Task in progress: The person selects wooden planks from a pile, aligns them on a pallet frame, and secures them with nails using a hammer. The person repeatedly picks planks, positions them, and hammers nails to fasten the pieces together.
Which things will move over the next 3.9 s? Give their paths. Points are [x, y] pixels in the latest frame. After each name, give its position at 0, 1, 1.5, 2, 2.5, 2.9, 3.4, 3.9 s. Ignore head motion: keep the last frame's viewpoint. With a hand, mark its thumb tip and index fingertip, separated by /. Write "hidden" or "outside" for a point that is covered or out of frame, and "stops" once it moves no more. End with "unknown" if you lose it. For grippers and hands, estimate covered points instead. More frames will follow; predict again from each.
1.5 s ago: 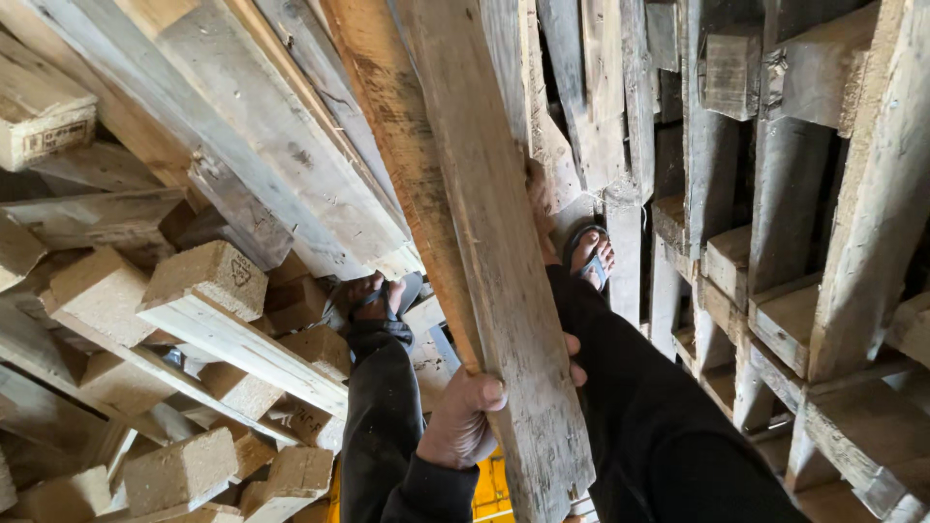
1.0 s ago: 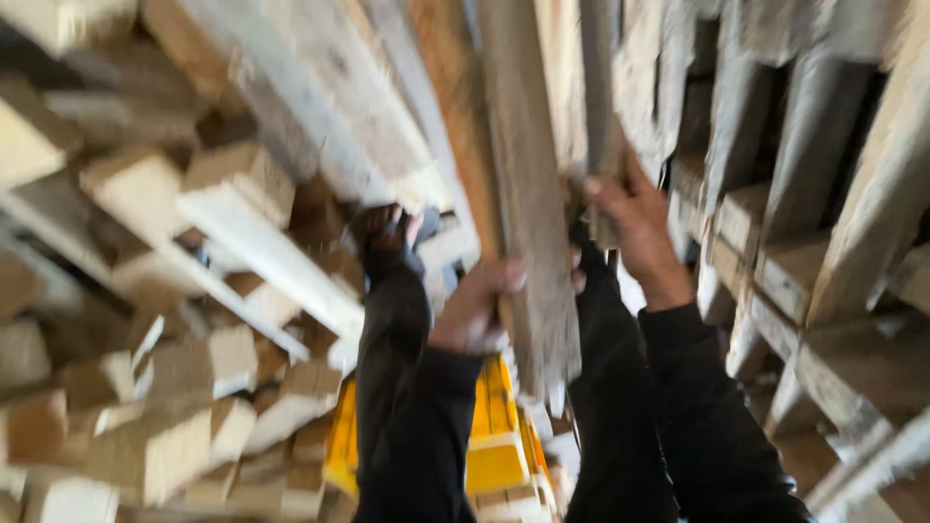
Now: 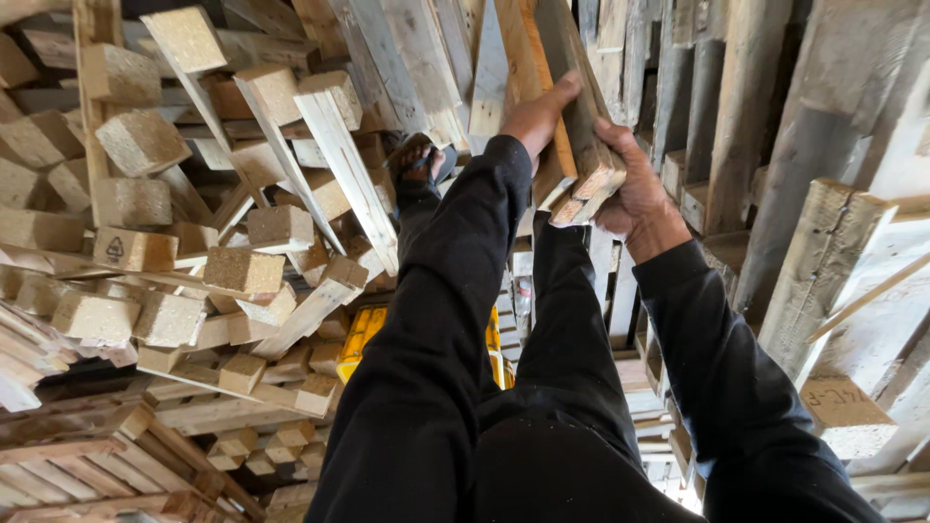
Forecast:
bundle of dark weathered planks: [578, 102] [568, 102] [625, 119] [549, 109] [527, 90] [521, 144] [551, 147] [586, 87]
orange-brown plank: [526, 73] [531, 63] [560, 20] outside outside outside outside hidden
tan plank with pale edge: hidden hidden hidden [398, 19] [464, 85] [486, 113] [506, 111] [540, 25]
left hand: [585, 66]/[585, 83] [586, 112]/[546, 113] [570, 95]/[498, 68] [450, 44]/[380, 42] [494, 140]/[501, 127] [514, 165]/[520, 172] [544, 182]/[526, 189] [446, 101]/[384, 108]
right hand: [600, 106]/[551, 114] [572, 144]/[544, 141] [612, 263]/[588, 251] [550, 234]/[552, 219] [538, 153]/[515, 159] [541, 178]/[506, 186] [573, 228]/[549, 224] [545, 211]/[560, 186]

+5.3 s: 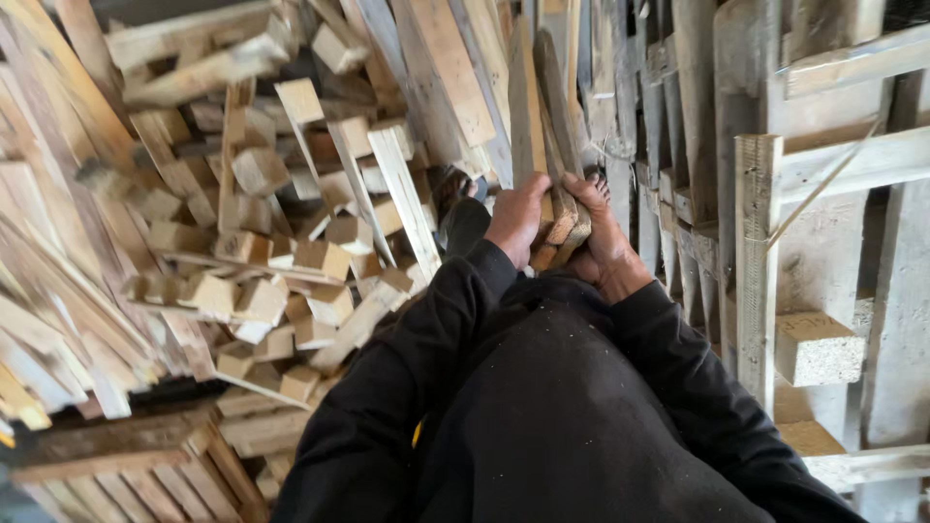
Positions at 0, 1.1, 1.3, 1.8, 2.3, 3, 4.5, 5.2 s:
bundle of dark weathered planks: [558, 131] outside outside outside outside stops
pale grey plank with nail holes: [525, 123] outside outside outside outside [711, 493] [757, 487] [760, 491]
left hand: [544, 174]/[550, 194] outside/[853, 486] outside outside [823, 475]/[904, 491] [700, 367]/[764, 370] outside outside
right hand: [574, 175]/[541, 189] [733, 495]/[736, 445] [765, 505]/[747, 474] outside outside outside outside outside

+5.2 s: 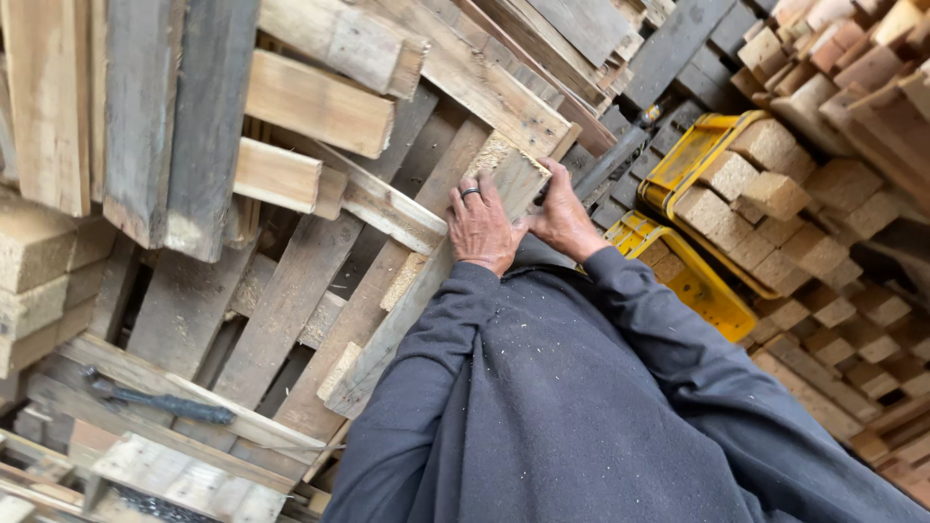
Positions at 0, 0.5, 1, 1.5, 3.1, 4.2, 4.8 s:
pale grey plank with nail holes: [424, 288] [434, 263] [430, 265] [411, 277] [282, 435] stops
handful of steel nails: hidden hidden hidden hidden hidden [229, 497] outside
left hand: [531, 221]/[477, 164] [346, 367]/[302, 355] [385, 378]/[305, 358] [371, 368]/[332, 333] unknown
right hand: [511, 211]/[537, 146] [488, 229]/[464, 208] [420, 338]/[367, 316] [413, 335]/[367, 310] [224, 492]/[220, 495] [230, 490]/[222, 498] [192, 504]/[185, 506]

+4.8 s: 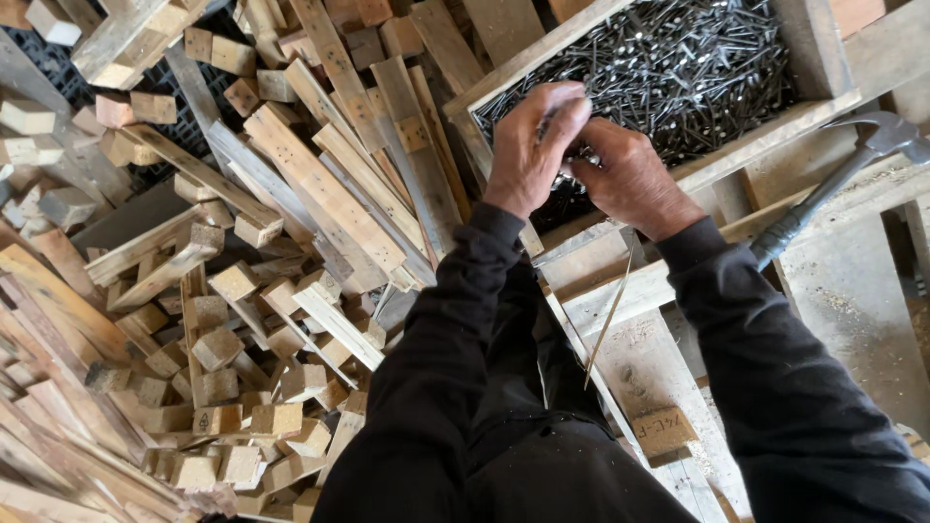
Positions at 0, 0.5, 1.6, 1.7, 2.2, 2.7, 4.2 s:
claw hammer: [828, 192] [828, 192] [828, 192] [828, 192] [828, 192] [828, 192] [819, 211]
handful of steel nails: [564, 160] [545, 129] [544, 115] [551, 116] [562, 129] [592, 153] [627, 352]
left hand: [567, 110]/[570, 106] [514, 76]/[549, 89] [498, 66]/[525, 61] [505, 70]/[544, 67] [517, 103]/[551, 103] [543, 102]/[572, 122] [658, 330]/[653, 333]
right hand: [569, 161]/[570, 143] [610, 139]/[596, 113] [581, 123]/[577, 122] [597, 119]/[592, 120] [627, 137]/[626, 134] [606, 169]/[608, 164] [723, 254]/[767, 253]

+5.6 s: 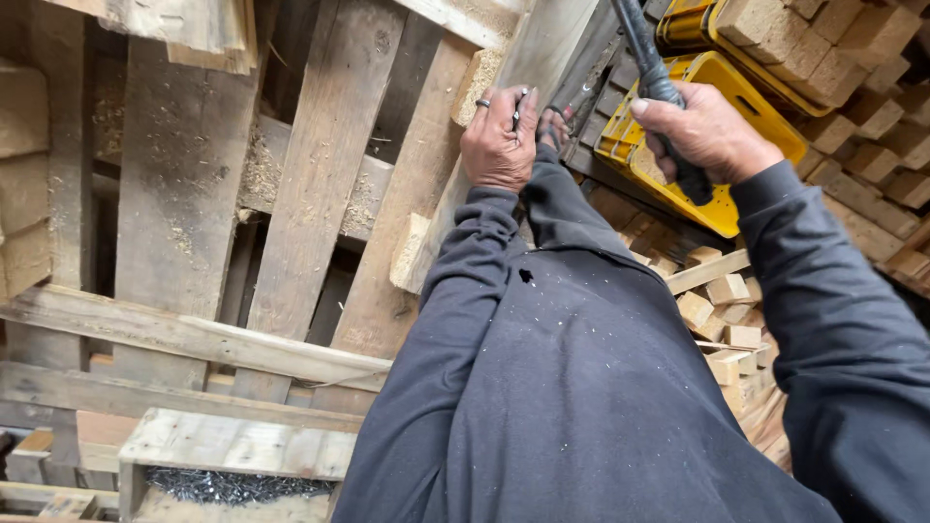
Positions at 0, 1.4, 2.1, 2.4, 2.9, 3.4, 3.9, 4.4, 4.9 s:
pale grey plank with nail holes: [516, 102] outside outside outside [615, 12] [599, 41] [583, 62] [585, 63] outside
claw hammer: [651, 73] [661, 75] [665, 42] [649, 56] [647, 69] [665, 76] [635, 99] [624, 102] [711, 27]
handful of steel nails: [516, 113] outside outside outside outside outside outside outside outside
left hand: [532, 97]/[522, 95] outside outside outside outside outside outside outside outside
right hand: [633, 110]/[651, 129] [654, 157]/[656, 161] [673, 90]/[673, 64] [661, 106]/[669, 78] [668, 116]/[669, 90] [687, 138]/[691, 101] [652, 151]/[657, 136] [637, 141]/[654, 134] [683, 106]/[678, 121]

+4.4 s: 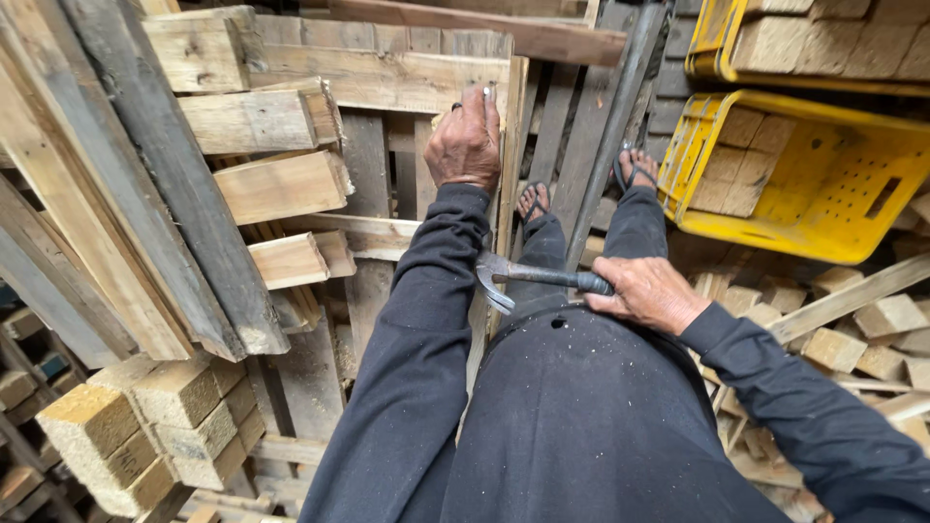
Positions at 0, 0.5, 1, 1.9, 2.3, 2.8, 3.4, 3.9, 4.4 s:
pale grey plank with nail holes: [480, 298] [491, 157] [444, 300] [444, 293] [444, 302] [441, 308] [443, 320] [443, 320] [447, 305]
claw hammer: [552, 278] [597, 219] [622, 164] [626, 77] [600, 128] [574, 156] [588, 125] [570, 145] [605, 235]
handful of steel nails: [487, 96] [461, 152] [490, 133] [437, 145] [430, 142] [429, 139] [413, 136] [441, 207] [458, 160]
left hand: [489, 92]/[482, 90] [473, 131]/[468, 129] [496, 123]/[488, 107] [434, 121]/[425, 116] [426, 120]/[424, 119] [428, 119]/[418, 116] [401, 112]/[396, 111] [411, 191]/[418, 193] [466, 143]/[457, 146]
right hand: [585, 293]/[607, 277] [604, 272]/[614, 274] [627, 243]/[631, 241] [634, 176]/[630, 192] [615, 169]/[631, 194] [582, 175]/[593, 197] [609, 191]/[623, 197] [595, 186]/[612, 199] [599, 222]/[593, 263]

